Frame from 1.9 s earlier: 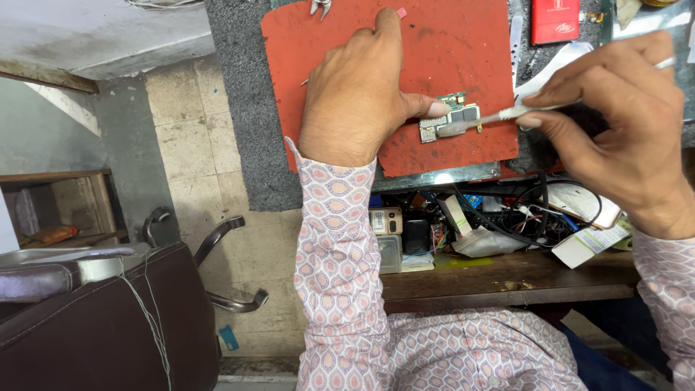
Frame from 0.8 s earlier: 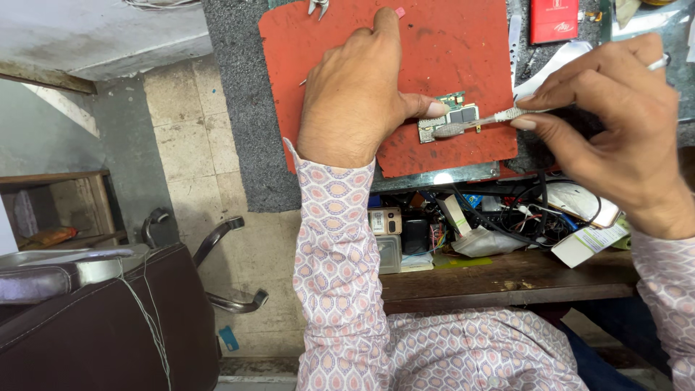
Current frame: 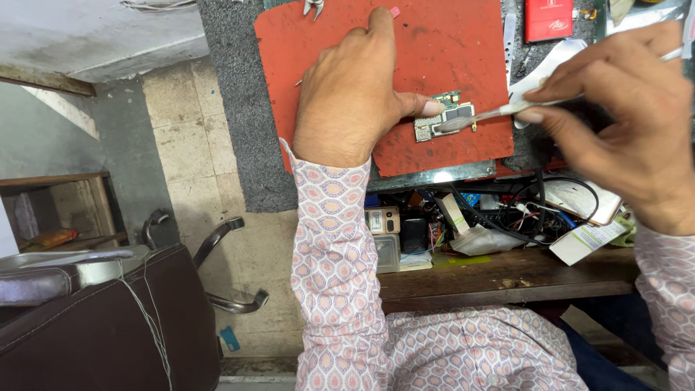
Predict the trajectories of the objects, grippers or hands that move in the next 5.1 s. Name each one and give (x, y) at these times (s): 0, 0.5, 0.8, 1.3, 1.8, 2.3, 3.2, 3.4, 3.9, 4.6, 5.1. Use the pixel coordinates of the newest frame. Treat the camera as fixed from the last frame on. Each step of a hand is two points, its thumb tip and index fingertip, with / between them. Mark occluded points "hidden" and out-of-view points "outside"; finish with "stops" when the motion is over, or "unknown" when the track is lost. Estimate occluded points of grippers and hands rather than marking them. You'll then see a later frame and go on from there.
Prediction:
white toothbrush: (554, 100) (554, 105) (564, 99) (559, 104) (539, 111) (555, 103) (581, 94) (575, 99) (562, 104) (564, 100) (549, 103)
left hand: (437, 114)/(379, 12) (439, 114)/(384, 18) (439, 115)/(381, 14) (443, 113)/(385, 18) (442, 113)/(388, 17) (443, 112)/(389, 20) (444, 114)/(395, 8) (443, 115)/(403, 7) (441, 114)/(399, 15) (434, 116)/(388, 24) (429, 116)/(381, 16)
right hand: (531, 109)/(548, 103) (524, 111)/(540, 101) (532, 114)/(550, 102) (528, 110)/(545, 96) (525, 118)/(542, 109) (539, 119)/(556, 108) (562, 108)/(578, 105) (551, 107)/(566, 100) (544, 109)/(565, 105) (540, 109)/(554, 103) (532, 115)/(549, 106)

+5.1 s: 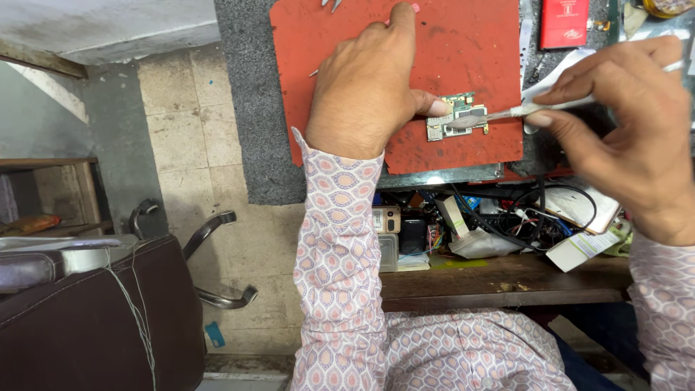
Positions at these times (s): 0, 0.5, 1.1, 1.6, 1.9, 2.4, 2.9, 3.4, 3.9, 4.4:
white toothbrush: (563, 104) (582, 97) (564, 104) (587, 97) (573, 103) (574, 96) (566, 101) (589, 93) (589, 94) (587, 100)
right hand: (545, 116)/(563, 108) (554, 109)/(572, 106) (546, 105)/(564, 101) (559, 107)/(571, 102) (556, 115)/(570, 105) (554, 109)/(566, 100) (560, 102)/(571, 100) (568, 100)/(584, 102) (565, 108)/(578, 101) (553, 116)/(572, 107)

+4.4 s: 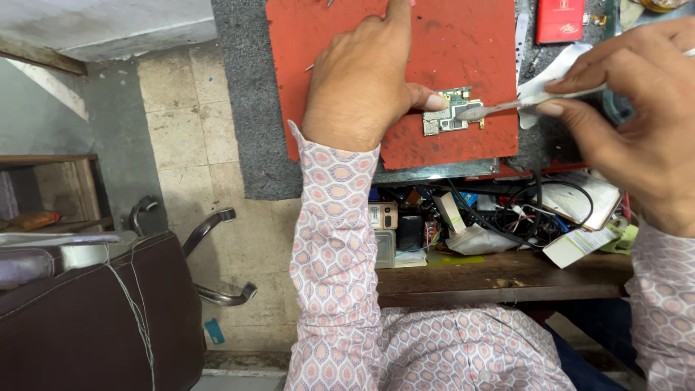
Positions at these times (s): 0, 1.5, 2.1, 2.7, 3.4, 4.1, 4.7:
white toothbrush: (576, 93) (573, 94) (572, 87) (566, 86) (555, 95) (552, 103) (551, 105)
right hand: (542, 109)/(561, 101) (557, 98)/(566, 95) (545, 95)/(561, 94) (554, 99)/(562, 95) (538, 111)/(554, 104) (539, 108)/(555, 106) (534, 112)/(545, 107)

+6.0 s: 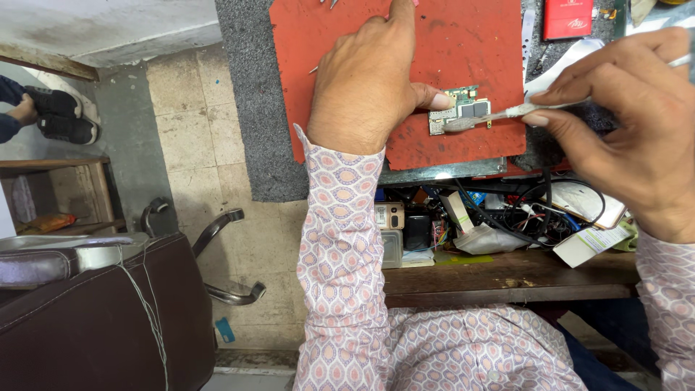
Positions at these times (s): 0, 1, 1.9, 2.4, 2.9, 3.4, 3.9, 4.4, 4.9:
white toothbrush: (565, 104) (552, 105) (578, 94) (549, 106) (551, 105) (554, 98) (556, 98) (555, 95) (562, 105)
left hand: (444, 104)/(403, 4) (444, 104)/outside (446, 105)/outside (446, 105)/outside (448, 105)/(401, 3) (445, 104)/(397, 10) (444, 103)/(395, 3) (443, 103)/(396, 13) (452, 106)/(410, 20)
right hand: (546, 117)/(561, 106) (532, 112)/(552, 105) (558, 107)/(569, 98) (521, 112)/(534, 102) (522, 110)/(533, 101) (523, 108)/(535, 95) (529, 107)/(546, 98) (529, 100)/(549, 97) (542, 110)/(552, 100)

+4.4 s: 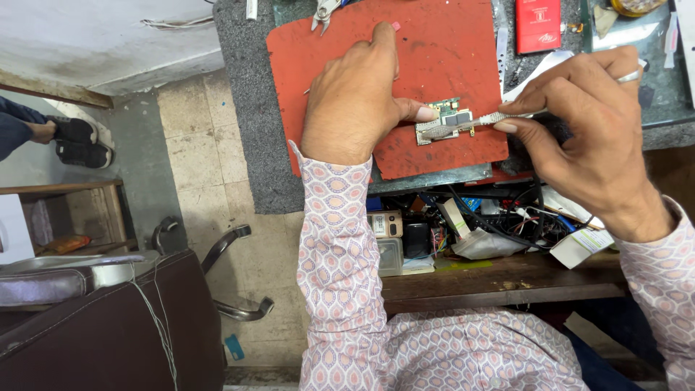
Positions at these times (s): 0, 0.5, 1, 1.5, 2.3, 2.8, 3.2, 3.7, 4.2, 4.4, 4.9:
white toothbrush: (530, 113) (537, 122) (532, 116) (546, 108) (558, 100) (572, 92) (539, 113) (545, 108) (544, 109) (546, 108) (539, 120)
left hand: (431, 122)/(385, 43) (439, 124)/(397, 50) (436, 123)/(392, 61) (435, 122)/(389, 61) (435, 122)/(388, 57) (435, 122)/(387, 39) (436, 121)/(388, 45) (436, 122)/(389, 55) (437, 123)/(388, 54) (436, 122)/(385, 40) (430, 123)/(383, 34)
right hand: (508, 118)/(524, 115) (520, 127)/(527, 117) (512, 122)/(522, 118) (524, 115)/(529, 100) (536, 105)/(536, 92) (549, 96)/(551, 91) (513, 123)/(520, 109) (526, 115)/(530, 103) (515, 122)/(513, 101) (526, 123)/(511, 101) (530, 124)/(512, 110)

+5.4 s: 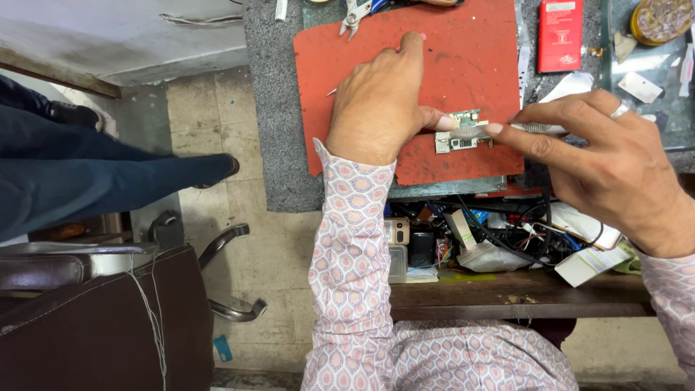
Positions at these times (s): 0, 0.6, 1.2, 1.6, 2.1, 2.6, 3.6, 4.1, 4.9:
white toothbrush: (554, 129) (544, 129) (541, 126) (540, 128) (541, 129) (534, 127) (549, 120) (548, 131) (549, 129)
right hand: (551, 141)/(494, 123) (532, 143)/(483, 132) (542, 143)/(483, 132) (540, 138)/(486, 130) (522, 139)/(483, 133) (519, 134)/(483, 131) (540, 133)/(503, 128) (541, 141)/(500, 134) (538, 139)/(498, 132)

